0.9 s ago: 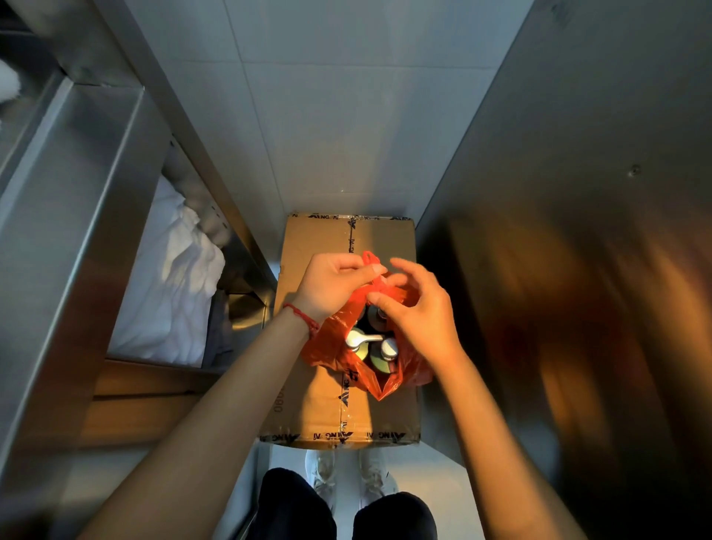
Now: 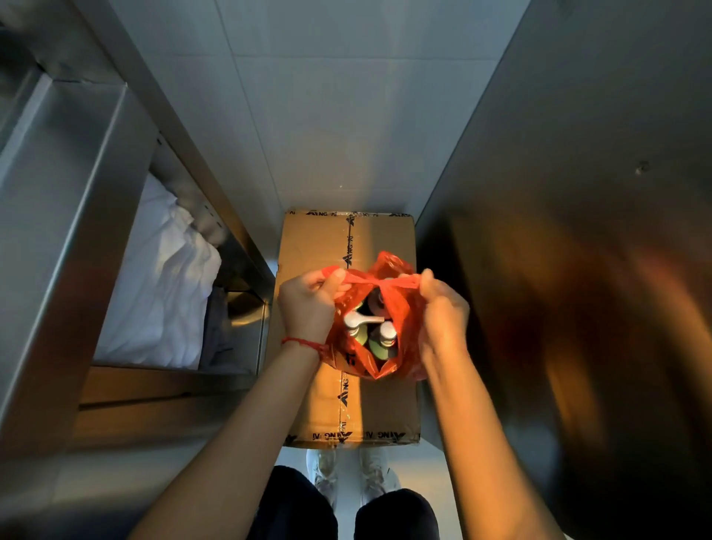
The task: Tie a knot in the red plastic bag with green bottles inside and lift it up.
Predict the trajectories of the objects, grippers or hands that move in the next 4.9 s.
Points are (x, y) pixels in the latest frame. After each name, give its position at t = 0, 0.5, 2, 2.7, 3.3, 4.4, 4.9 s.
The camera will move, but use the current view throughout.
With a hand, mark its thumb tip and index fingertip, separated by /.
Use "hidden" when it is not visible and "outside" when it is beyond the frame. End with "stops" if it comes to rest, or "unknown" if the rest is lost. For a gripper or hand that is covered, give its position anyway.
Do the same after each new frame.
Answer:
red plastic bag with bottles: (375, 325) (369, 324) (365, 326) (381, 436) outside outside hidden
left hand: (339, 270)/(345, 274) (325, 278)/(325, 271) (374, 252)/(381, 238) (284, 403)/(273, 368) outside unknown
right hand: (419, 271)/(405, 280) (428, 278)/(427, 286) (366, 278)/(360, 272) (364, 358)/(361, 376) outside unknown

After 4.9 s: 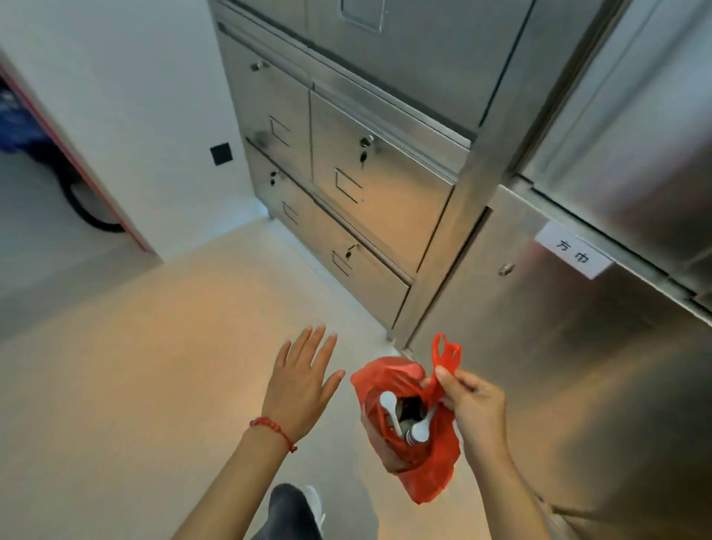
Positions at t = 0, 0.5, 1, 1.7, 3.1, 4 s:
red plastic bag with bottles: (408, 422) (275, 286) (242, 189) (206, 127) (218, 204) (217, 209)
left hand: (340, 357)/(328, 353) (218, 270)/(213, 275) (192, 184)/(186, 201) (168, 133)/(165, 143) (203, 204)/(199, 210) (203, 209)/(200, 215)
right hand: (433, 368)/(428, 376) (290, 244)/(282, 246) (246, 168)/(240, 169) (215, 118)/(209, 116) (224, 202)/(222, 199) (222, 203)/(220, 201)

